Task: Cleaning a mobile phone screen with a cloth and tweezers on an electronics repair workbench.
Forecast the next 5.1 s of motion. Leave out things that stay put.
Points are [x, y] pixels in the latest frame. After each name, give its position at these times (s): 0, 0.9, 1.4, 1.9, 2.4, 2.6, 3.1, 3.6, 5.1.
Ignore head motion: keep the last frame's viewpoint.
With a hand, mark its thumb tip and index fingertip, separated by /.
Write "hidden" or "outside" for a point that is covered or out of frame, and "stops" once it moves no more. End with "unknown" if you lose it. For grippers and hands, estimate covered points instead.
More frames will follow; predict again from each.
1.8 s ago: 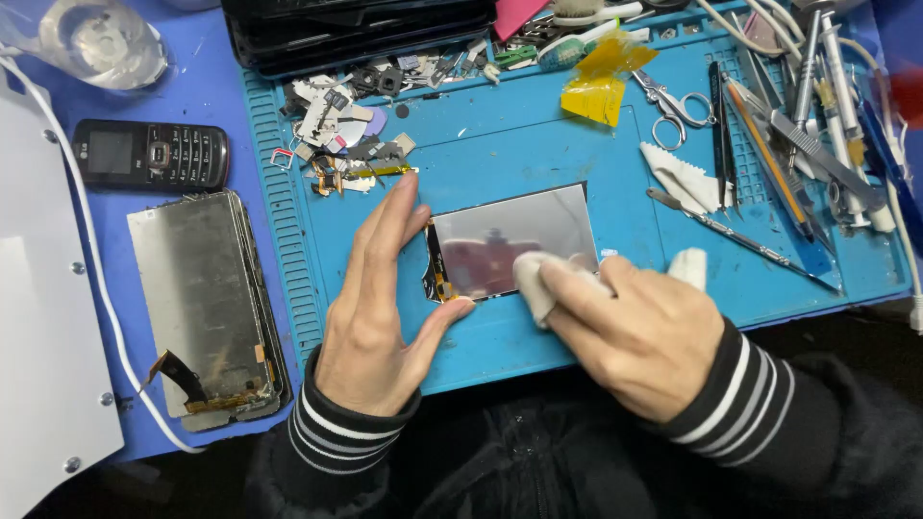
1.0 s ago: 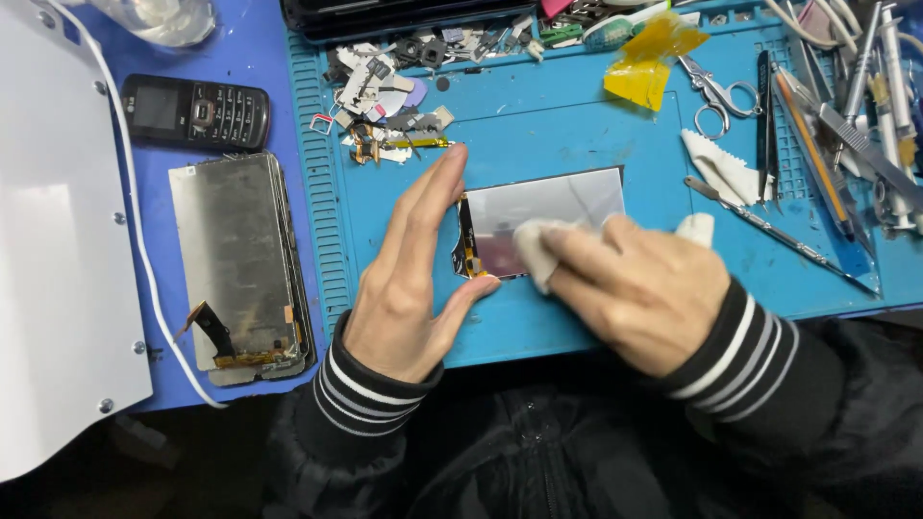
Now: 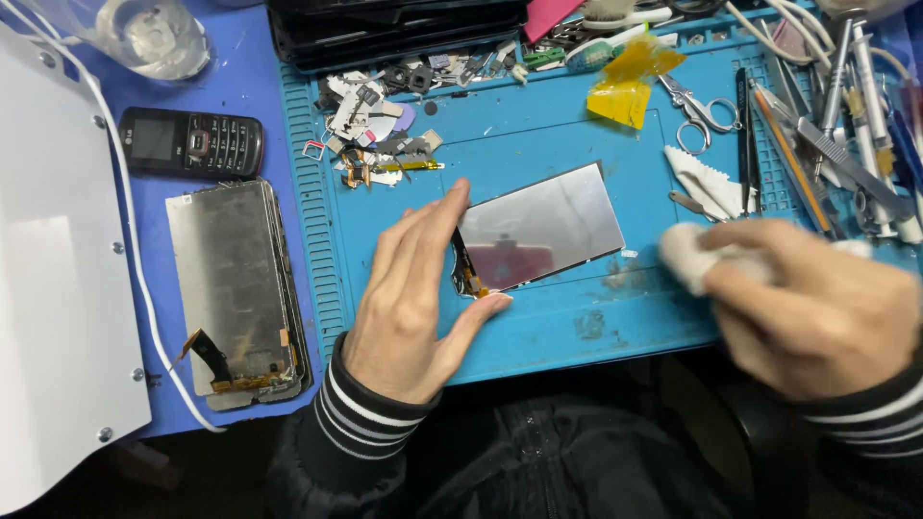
phone display panel with orange flex cable: [538, 231] [547, 258] [563, 160] [517, 194] [490, 198] [189, 298] outside outside outside
off-white cleaning cloth: [707, 259] outside stops
left hand: [507, 301]/[462, 190] [499, 307]/[491, 209] [516, 341]/[359, 202] [410, 296]/[376, 238] [473, 328]/[355, 207] [319, 379]/[54, 260] unknown
right hand: [730, 292]/[706, 274] [549, 216]/[521, 168] [638, 142]/[629, 85] [566, 223]/[575, 210] [552, 240]/[547, 224] [555, 215]/[544, 215] [540, 227]/[543, 239] [539, 226]/[539, 235] [540, 221]/[541, 230]

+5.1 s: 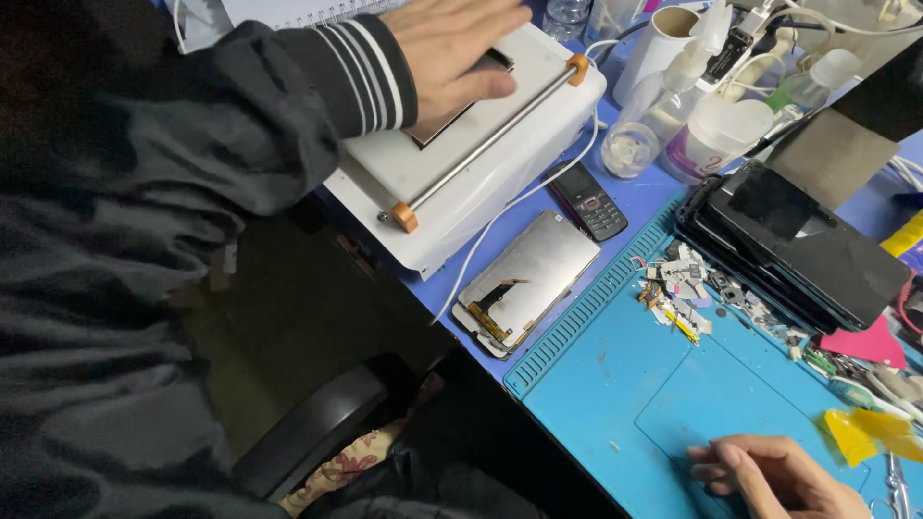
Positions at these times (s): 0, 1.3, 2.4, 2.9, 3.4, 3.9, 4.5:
phone display panel with orange flex cable: [453, 101] hidden [467, 87] [467, 87] hidden hidden hidden
left hand: [508, 78]/[517, 7] [500, 106]/[526, 56] [493, 96]/[521, 36] outside [517, 129]/[540, 26] [518, 104]/[539, 25] [518, 111]/[543, 24]
right hand: [726, 450]/[716, 457] [372, 289]/[367, 257] [557, 393]/[602, 439] [550, 396]/[582, 434] [536, 386]/[569, 419] [535, 387]/[570, 425] [538, 384]/[577, 423]

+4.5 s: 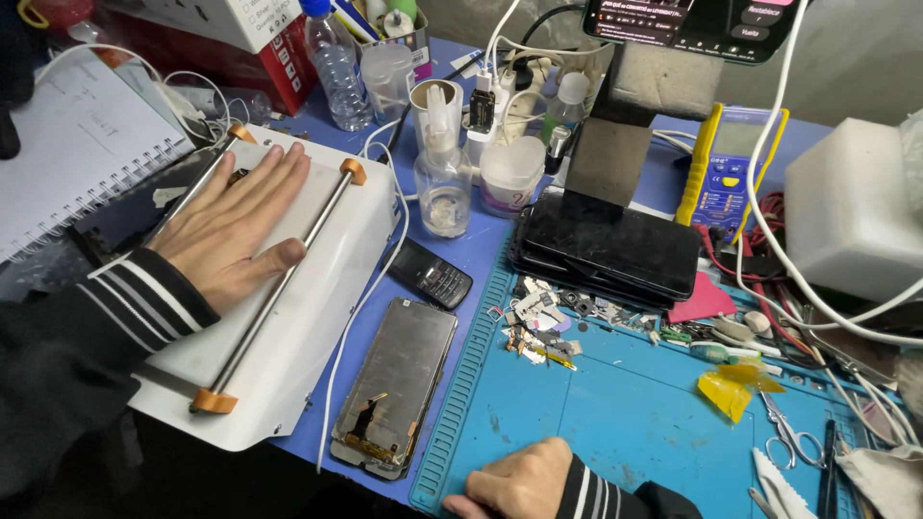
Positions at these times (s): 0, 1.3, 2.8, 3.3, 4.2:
left hand: [296, 253]/[300, 158] [299, 255]/[304, 164] [306, 256]/[293, 152] [305, 257]/[296, 161] [286, 265]/[283, 172]

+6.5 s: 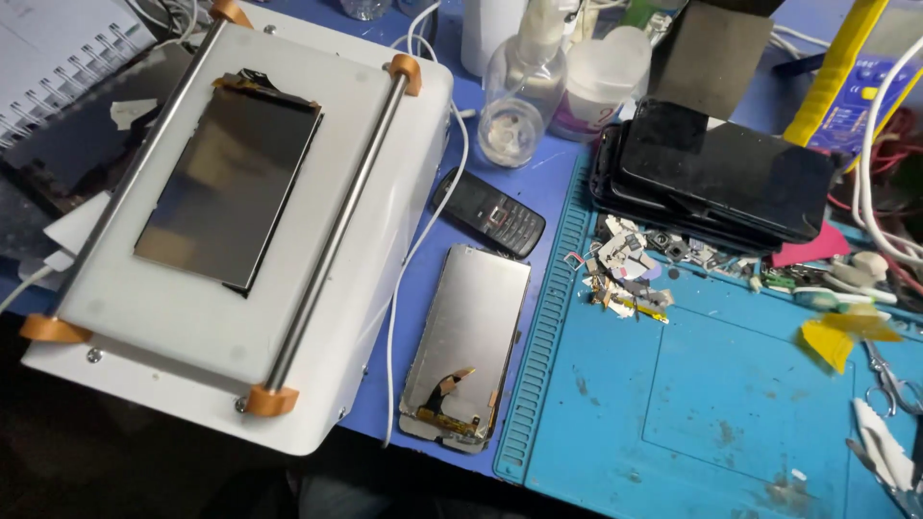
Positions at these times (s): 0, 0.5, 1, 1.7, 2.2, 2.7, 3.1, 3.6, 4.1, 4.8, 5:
off-white cleaning cloth: hidden hidden [524, 394] [303, 447] [196, 415] [194, 380] [203, 400] [212, 391] [334, 391] [256, 462] [405, 270]

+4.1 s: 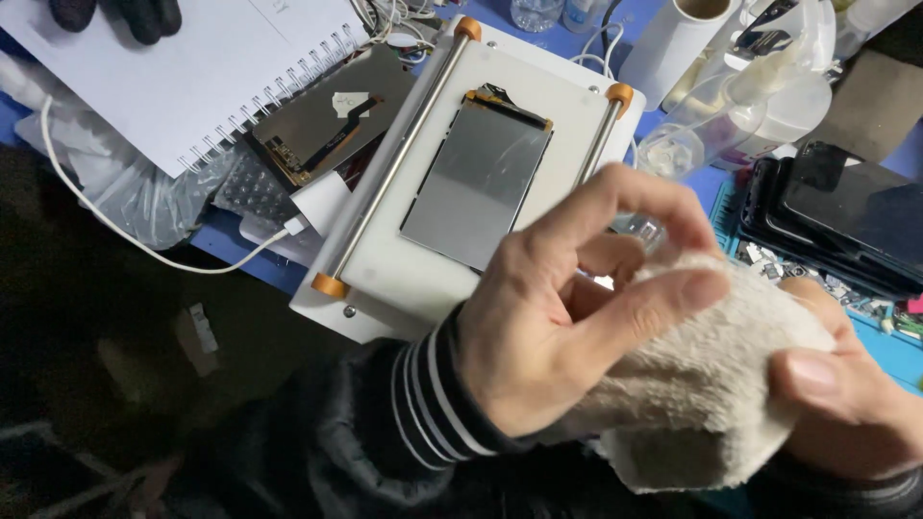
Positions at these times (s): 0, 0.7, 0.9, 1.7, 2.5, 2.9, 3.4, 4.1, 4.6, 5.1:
off-white cleaning cloth: [699, 378] [714, 425] [764, 290] [540, 221] [538, 192] [524, 156] [502, 159] [525, 182] [547, 216] [561, 209]
left hand: [711, 304]/[690, 248] [677, 413]/[662, 384] [617, 358]/[599, 303] [494, 272]/[457, 196] [484, 267]/[445, 188] [496, 273]/[425, 173] [490, 286]/[396, 173] [434, 256]/[415, 183] [444, 253]/[417, 188] [447, 252]/[416, 191]
right hand: [819, 362]/[795, 330] [682, 421]/[636, 361] [731, 294]/[688, 255] [541, 204]/[510, 187] [559, 172]/[510, 167] [534, 163]/[522, 157] [514, 164]/[507, 163] [538, 166]/[495, 161] [550, 213]/[524, 196] [568, 202]/[541, 179]

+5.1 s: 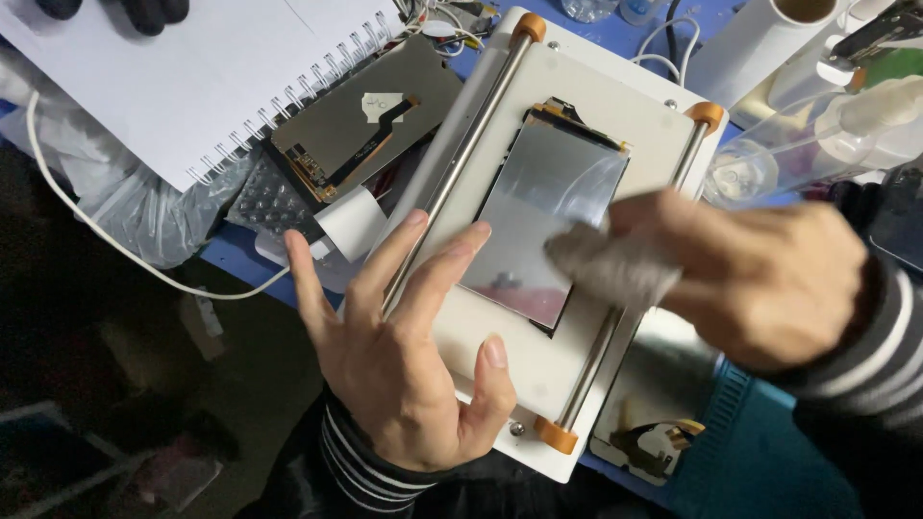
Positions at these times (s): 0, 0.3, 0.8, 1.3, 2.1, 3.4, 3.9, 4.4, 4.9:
off-white cleaning cloth: [613, 264] [601, 305] [697, 183] [682, 167] [663, 204] [612, 334] [604, 366] [574, 345] [600, 360]
left hand: [488, 326]/[458, 260] [501, 322]/[456, 254] [513, 323]/[453, 251] [517, 326]/[462, 256] [478, 352]/[461, 258] [486, 341]/[461, 254] [494, 329]/[468, 245] stops
right hand: [622, 256]/[592, 228] [613, 301]/[614, 263] [692, 204]/[680, 201] [698, 174]/[713, 192] [667, 226]/[689, 251] [621, 335]/[587, 322] [618, 401]/[585, 376] [599, 397]/[538, 340] [626, 410]/[578, 375]

